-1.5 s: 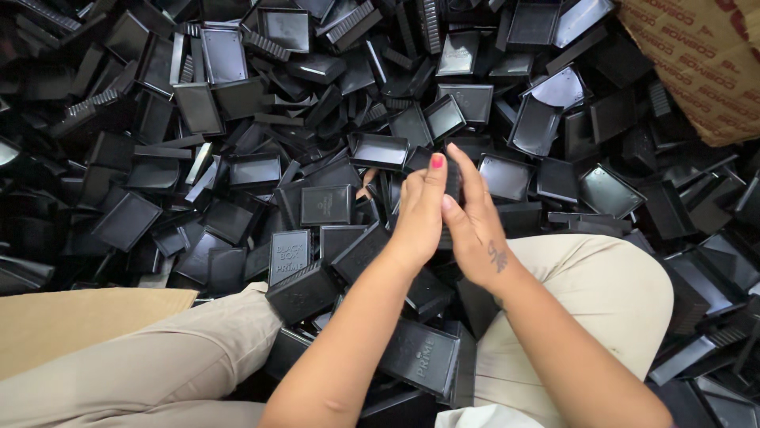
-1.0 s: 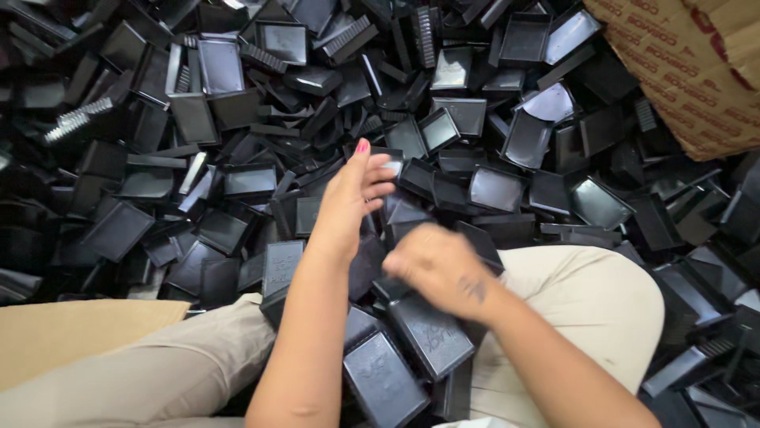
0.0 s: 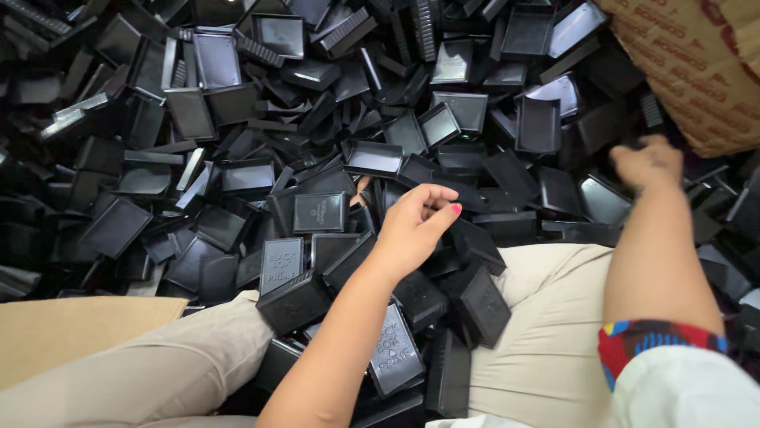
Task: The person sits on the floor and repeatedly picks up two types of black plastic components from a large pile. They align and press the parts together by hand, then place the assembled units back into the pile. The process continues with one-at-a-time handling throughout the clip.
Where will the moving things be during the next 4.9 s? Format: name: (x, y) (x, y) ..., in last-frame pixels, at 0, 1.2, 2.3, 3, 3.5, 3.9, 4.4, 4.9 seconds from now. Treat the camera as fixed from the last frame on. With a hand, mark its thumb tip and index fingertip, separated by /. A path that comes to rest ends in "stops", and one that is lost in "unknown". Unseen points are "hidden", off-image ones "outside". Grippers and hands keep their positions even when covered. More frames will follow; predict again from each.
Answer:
black plastic case: hidden (436, 178) (364, 184) (446, 247) (430, 217) (415, 242) hidden hidden
black plastic case half: hidden (547, 122) (547, 122) (547, 122) (547, 122) (538, 106) (418, 199) (420, 196)
left hand: (455, 210)/(452, 199) (397, 168)/(425, 163) (371, 154)/(355, 133) (471, 292)/(450, 208) (461, 250)/(442, 205) (426, 210)/(441, 182) (433, 194)/(423, 163) (412, 174)/(430, 169)
right hand: (606, 140)/(643, 125) (447, 181)/(439, 165) (438, 180)/(456, 126) (477, 190)/(449, 229) (497, 146)/(512, 170) (523, 134)/(549, 95) (582, 104)/(634, 90) (495, 167)/(471, 138)

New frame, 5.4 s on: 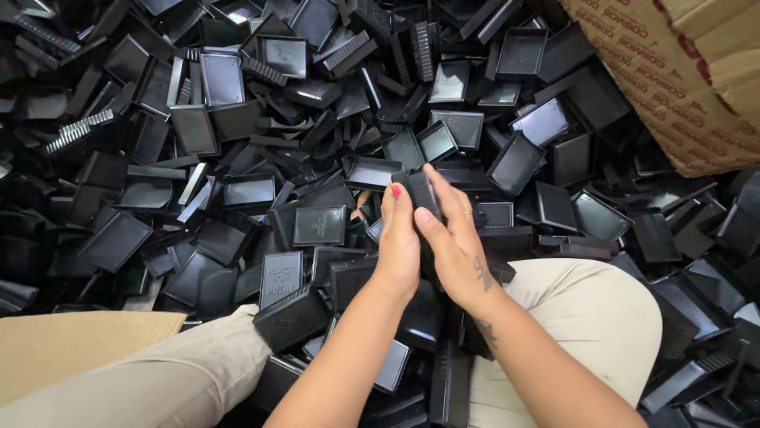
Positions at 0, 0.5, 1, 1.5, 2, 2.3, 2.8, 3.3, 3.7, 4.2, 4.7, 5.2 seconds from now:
black plastic case half: (407, 200) (486, 277) (437, 267) (437, 267) (437, 267) hidden hidden hidden hidden hidden hidden hidden
black plastic case half: (425, 197) (493, 279) (441, 267) (441, 267) (441, 267) hidden hidden hidden hidden hidden hidden hidden
ribbed black plastic case half: (373, 174) (373, 174) (362, 157) (352, 143) (410, 203) (419, 188) (416, 221) (418, 284) (450, 262) (412, 306) stops
black plastic case half: hidden hidden (454, 207) (444, 217) (432, 189) (435, 183) (422, 221) (424, 289) (455, 265) (415, 309) stops
black plastic case half: (515, 164) (515, 164) (515, 164) (515, 164) (515, 164) (515, 164) (515, 164) (515, 164) (515, 164) (516, 155) (499, 152) (435, 191)
ribbed black plastic case half: hidden hidden hidden hidden hidden hidden hidden hidden hidden hidden (340, 140) (424, 187)
left hand: (392, 191)/(408, 176) (498, 226)/(495, 221) (397, 148)/(378, 122) (373, 139)/(365, 130) (405, 166)/(406, 175) (439, 194)/(414, 174) (397, 185)/(411, 205) (453, 258)/(416, 272) (468, 306)/(448, 266) (483, 290)/(483, 239) (380, 162)/(353, 138) (445, 191)/(428, 170)
right hand: (424, 217)/(432, 175) (484, 187)/(469, 207) (495, 186)/(486, 174) (446, 234)/(438, 184) (423, 193)/(434, 160) (461, 192)/(440, 167) (424, 211)/(422, 170) (482, 199)/(433, 245) (488, 206)/(451, 246) (521, 147)/(506, 174) (476, 158)/(489, 145) (448, 167)/(428, 166)

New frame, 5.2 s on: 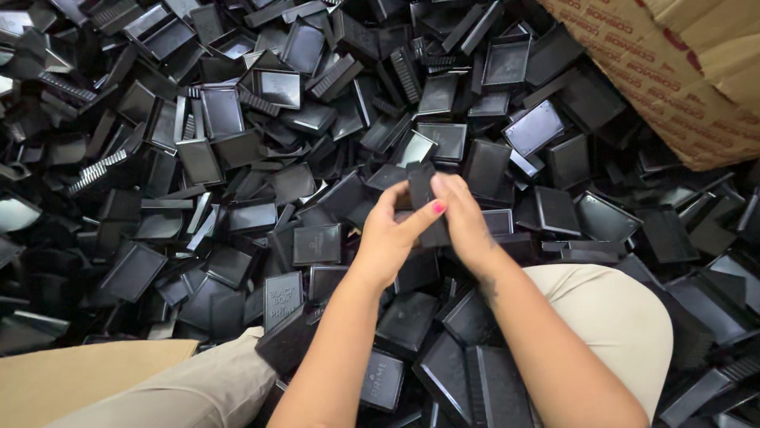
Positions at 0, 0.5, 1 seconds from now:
black plastic case half: (430, 204) (418, 193) (419, 195)
ribbed black plastic case half: (417, 202) (399, 205) (407, 198)
left hand: (436, 206)/(421, 184) (403, 200)/(411, 196) (413, 206)/(415, 197)
right hand: (439, 180)/(421, 181) (413, 208)/(425, 158) (421, 211)/(427, 162)

